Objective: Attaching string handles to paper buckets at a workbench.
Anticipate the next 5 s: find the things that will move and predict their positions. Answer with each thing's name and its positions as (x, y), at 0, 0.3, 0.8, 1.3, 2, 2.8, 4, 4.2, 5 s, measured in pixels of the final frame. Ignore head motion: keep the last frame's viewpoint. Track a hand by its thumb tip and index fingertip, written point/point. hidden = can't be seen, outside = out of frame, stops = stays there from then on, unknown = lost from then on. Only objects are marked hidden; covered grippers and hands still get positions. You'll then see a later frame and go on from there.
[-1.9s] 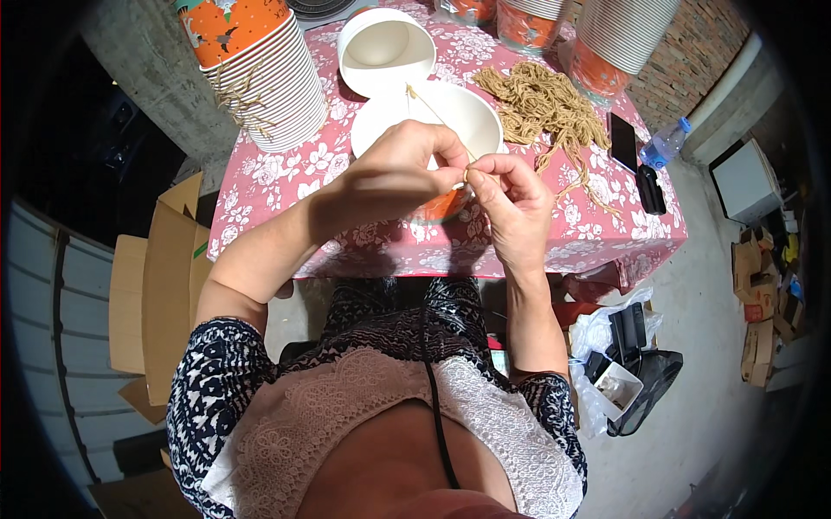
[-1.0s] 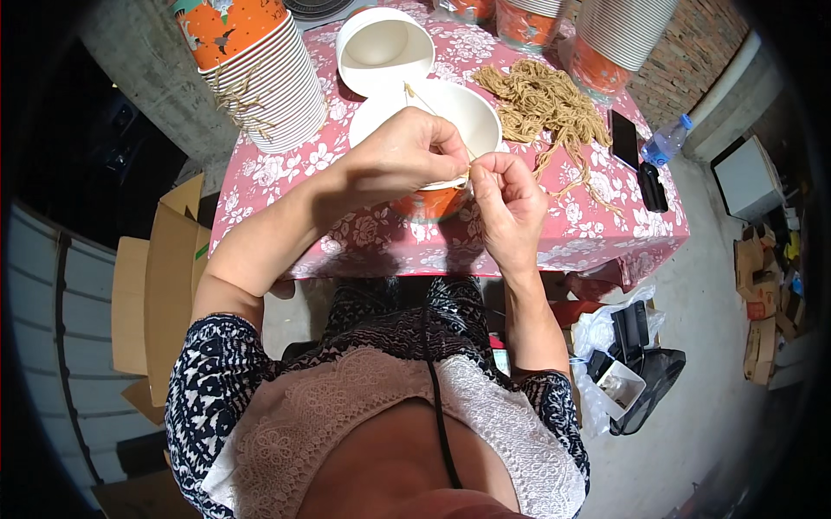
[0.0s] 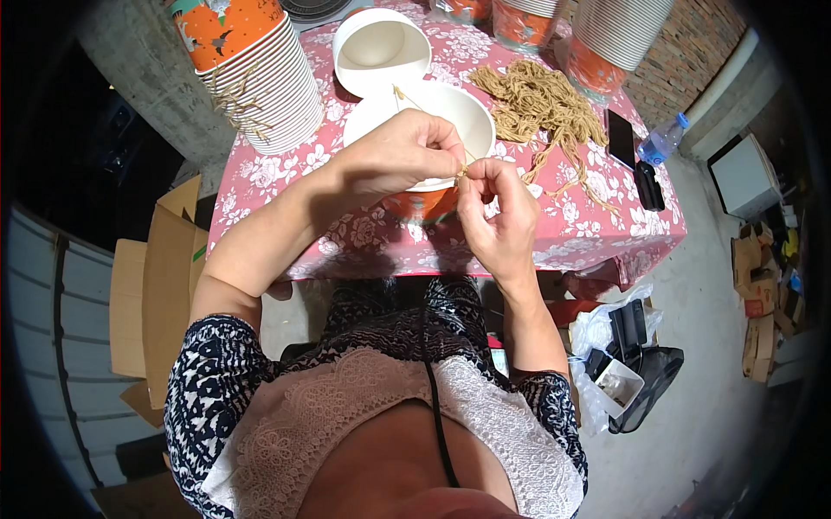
tan twine string: (444, 132) (447, 134) (455, 137) (471, 144) (484, 140) (475, 140) (439, 167) (454, 179) (467, 166)
left hand: (454, 168)/(457, 172) (458, 168)/(457, 174) (459, 179)/(464, 177) (459, 183)/(452, 184) (446, 183)/(442, 185) (459, 182)/(456, 184) (443, 187)/(447, 181) (436, 191)/(443, 194) (427, 201)/(435, 205)
right hand: (463, 181)/(474, 173) (465, 181)/(472, 176) (480, 179)/(484, 178) (496, 172)/(498, 172) (508, 169)/(513, 168) (521, 169)/(522, 167) (473, 166)/(461, 192) (490, 161)/(480, 185) (472, 182)/(463, 195)

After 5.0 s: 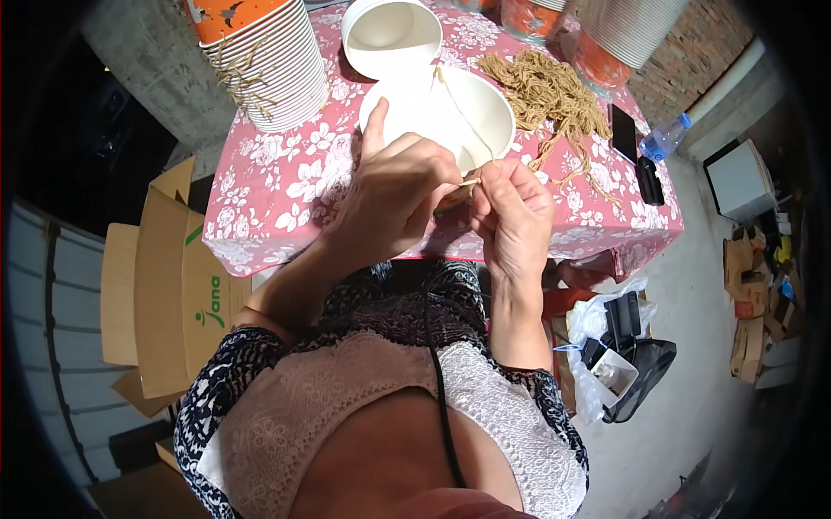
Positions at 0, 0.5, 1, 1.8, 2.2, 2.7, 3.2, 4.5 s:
orange paper bucket: (438, 130) (442, 131) (447, 135) (464, 148) (469, 148) (473, 151) (480, 155) (483, 155)
tan twine string: (486, 149) (491, 145) (513, 145) (545, 136) (547, 142) (544, 148) (557, 145) (414, 201)
left hand: (443, 182)/(453, 186) (431, 182)/(446, 178) (456, 186)/(453, 186) (388, 166)/(411, 150) (443, 204)/(447, 163) (457, 198)/(464, 198) (392, 136)/(403, 133) (413, 112)/(402, 118)
right hand: (489, 166)/(479, 178) (507, 160)/(494, 173) (527, 158)/(517, 163) (592, 138)/(578, 144) (589, 142)/(571, 142) (594, 112)/(579, 112) (607, 143)/(585, 136) (378, 262)/(378, 229)

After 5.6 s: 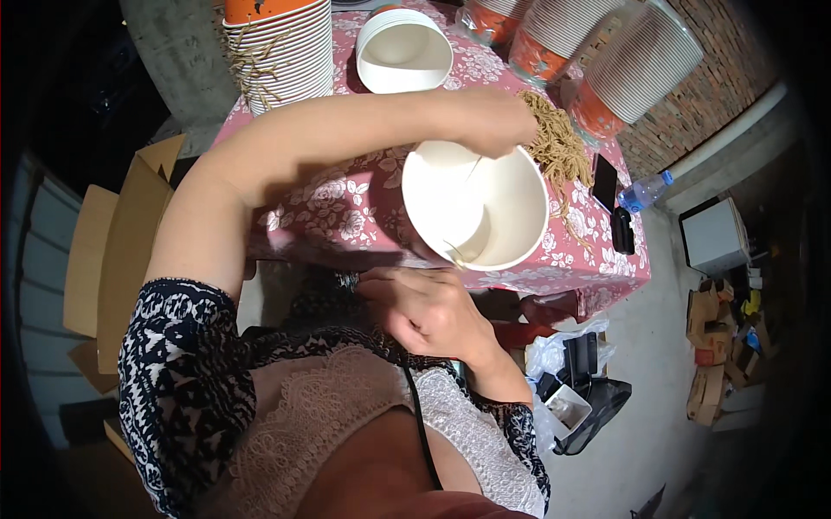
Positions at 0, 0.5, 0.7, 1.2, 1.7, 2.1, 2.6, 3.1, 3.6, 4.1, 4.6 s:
orange paper bucket: (475, 202) (480, 128) (516, 129) (310, 115) (157, 31) outside outside outside outside stops
tan twine string: (470, 175) (527, 203) (565, 224) (366, 149) hidden hidden hidden hidden hidden hidden hidden
left hand: (507, 144)/(506, 135) (409, 47)/(422, 37) (408, 81)/(416, 74) (215, 109)/(207, 107) (143, 26)/(135, 22) outside unknown
right hand: (391, 306)/(374, 292) (451, 236)/(452, 203) (447, 192)/(461, 162) (390, 242)/(373, 223) (463, 209)/(455, 197) (464, 209)/(455, 201) (460, 213)/(454, 205) stops

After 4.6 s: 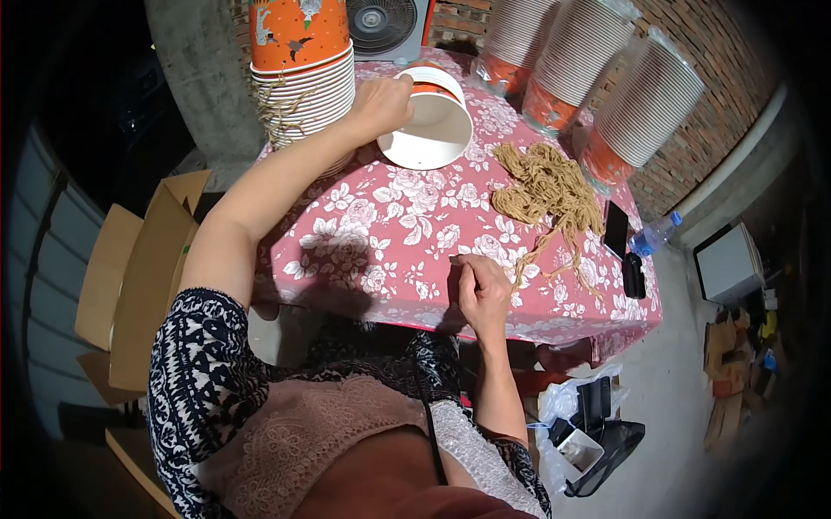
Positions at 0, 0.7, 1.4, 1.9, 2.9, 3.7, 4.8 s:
orange paper bucket: (426, 128) (453, 131) (452, 183) (438, 203) stops
tan twine string: hidden hidden hidden (527, 260) (527, 260) (527, 260) (541, 273)
left hand: (403, 100)/(398, 91) (423, 96)/(410, 88) (403, 140)/(396, 141) (386, 151)/(382, 155) (403, 271)/(401, 280) (397, 279)/(399, 285) (492, 281)/(503, 276)
right hand: (469, 267)/(464, 262) (469, 264)/(464, 260) (488, 263)/(478, 260) (486, 262)/(477, 258) (550, 280)/(553, 277) (549, 287)/(549, 282) (547, 269)/(549, 269)

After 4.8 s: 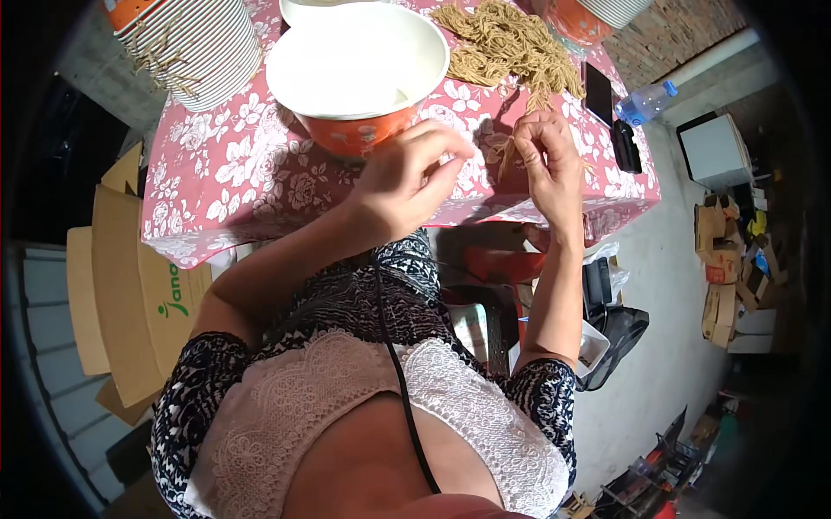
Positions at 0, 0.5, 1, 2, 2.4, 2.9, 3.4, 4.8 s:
tan twine string: (512, 145) (488, 187) (449, 203) (398, 130) (415, 110) (410, 110) (414, 113) (479, 78)
left hand: (448, 162)/(462, 154) (472, 197)/(478, 190) (439, 209)/(439, 221) (356, 80)/(358, 82) (386, 75)/(383, 81) (389, 99)/(398, 93) (398, 101)/(387, 104) (437, 103)/(447, 102)
right hand: (520, 139)/(524, 139) (497, 180)/(502, 182) (466, 200)/(472, 199) (428, 165)/(427, 169) (428, 135)/(428, 141) (420, 126)/(422, 132) (417, 123)/(418, 125) (502, 113)/(490, 105)

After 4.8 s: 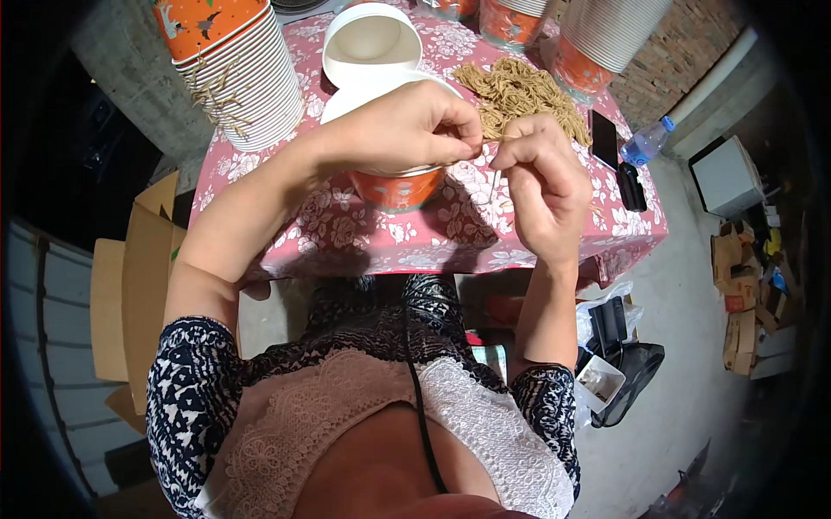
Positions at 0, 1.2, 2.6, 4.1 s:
tan twine string: (492, 140) (457, 167) (459, 179) (450, 174)
left hand: (461, 159)/(468, 157) (465, 135)/(472, 139) (436, 179)/(435, 173) (429, 182)/(424, 177)
right hand: (512, 166)/(502, 160) (461, 184)/(452, 181) (485, 165)/(464, 172) (463, 172)/(456, 181)

